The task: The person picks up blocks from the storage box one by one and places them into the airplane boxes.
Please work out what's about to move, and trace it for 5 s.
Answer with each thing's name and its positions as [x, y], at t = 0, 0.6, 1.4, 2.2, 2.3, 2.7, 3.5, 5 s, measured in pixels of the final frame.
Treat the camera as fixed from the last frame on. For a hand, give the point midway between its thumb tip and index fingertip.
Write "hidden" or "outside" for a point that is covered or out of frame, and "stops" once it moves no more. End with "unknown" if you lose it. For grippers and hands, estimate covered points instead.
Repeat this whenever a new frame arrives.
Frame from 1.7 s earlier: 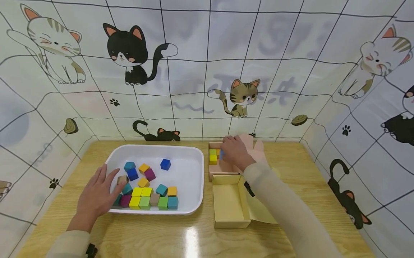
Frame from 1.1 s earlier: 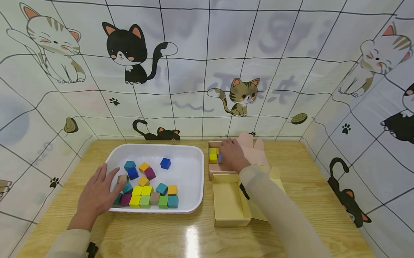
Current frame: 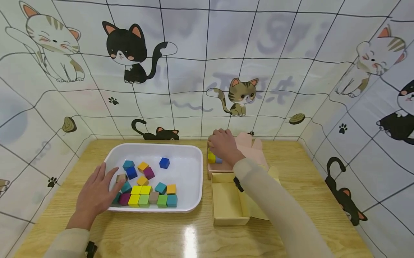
dark blue block: [164, 163] [164, 163] [163, 162] [162, 162] [162, 163] [162, 165] [183, 150] [226, 156]
right hand: [212, 146] [181, 153] [166, 164] [166, 164] [166, 164] [167, 164] [186, 151] [230, 156]

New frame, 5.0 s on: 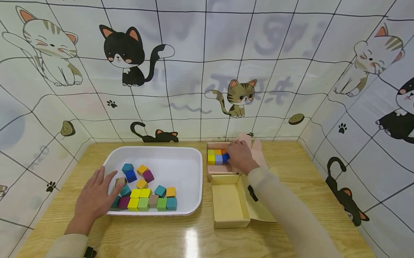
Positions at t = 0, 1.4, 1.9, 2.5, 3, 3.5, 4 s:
orange-yellow block: [171, 192] [171, 192] [171, 192] [171, 192] [170, 192] [171, 190] [175, 178]
right hand: [230, 157] [225, 155] [193, 166] [175, 189] [173, 192] [174, 192] [179, 177]

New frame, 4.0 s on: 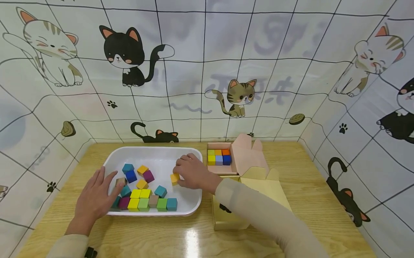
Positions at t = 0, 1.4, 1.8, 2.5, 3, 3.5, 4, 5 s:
orange-yellow block: [175, 178] [212, 162] stops
right hand: [179, 178] [215, 162] [215, 163] [216, 164] [206, 155] [181, 187] [175, 203] [175, 204]

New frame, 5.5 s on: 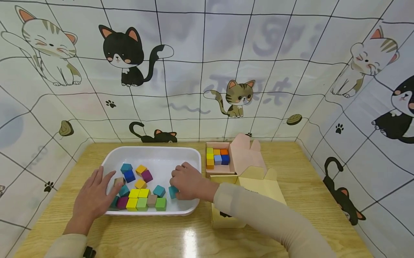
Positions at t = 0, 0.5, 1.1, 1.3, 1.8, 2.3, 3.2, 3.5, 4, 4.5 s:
teal block: [173, 192] [184, 167] [206, 149] [211, 150] [218, 160] [219, 161] [217, 164] stops
right hand: [177, 191] [188, 167] [210, 149] [216, 151] [225, 160] [223, 163] [223, 165] [217, 160] [184, 169] [164, 186]

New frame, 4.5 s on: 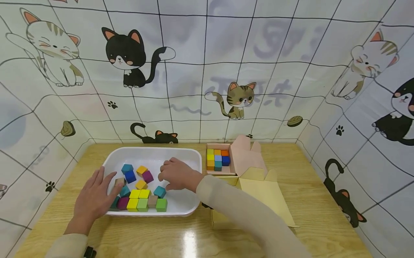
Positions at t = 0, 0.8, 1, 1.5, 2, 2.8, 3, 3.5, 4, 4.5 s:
teal block: [160, 192] [159, 191] [159, 190] [171, 172] [204, 155] [227, 162] [226, 164] [226, 164] stops
right hand: [165, 187] [161, 194] [162, 192] [175, 174] [207, 156] [231, 164] [231, 166] [232, 167] [231, 167] [212, 159]

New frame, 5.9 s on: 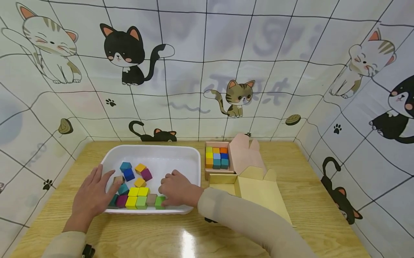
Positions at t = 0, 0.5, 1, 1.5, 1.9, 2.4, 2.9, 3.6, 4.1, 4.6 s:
green block: [160, 202] [159, 202] [166, 197] [181, 169] [202, 155] [213, 162] [211, 163] [209, 165] stops
right hand: [164, 203] [164, 206] [173, 198] [187, 170] [208, 157] [218, 163] [217, 166] [214, 167] stops

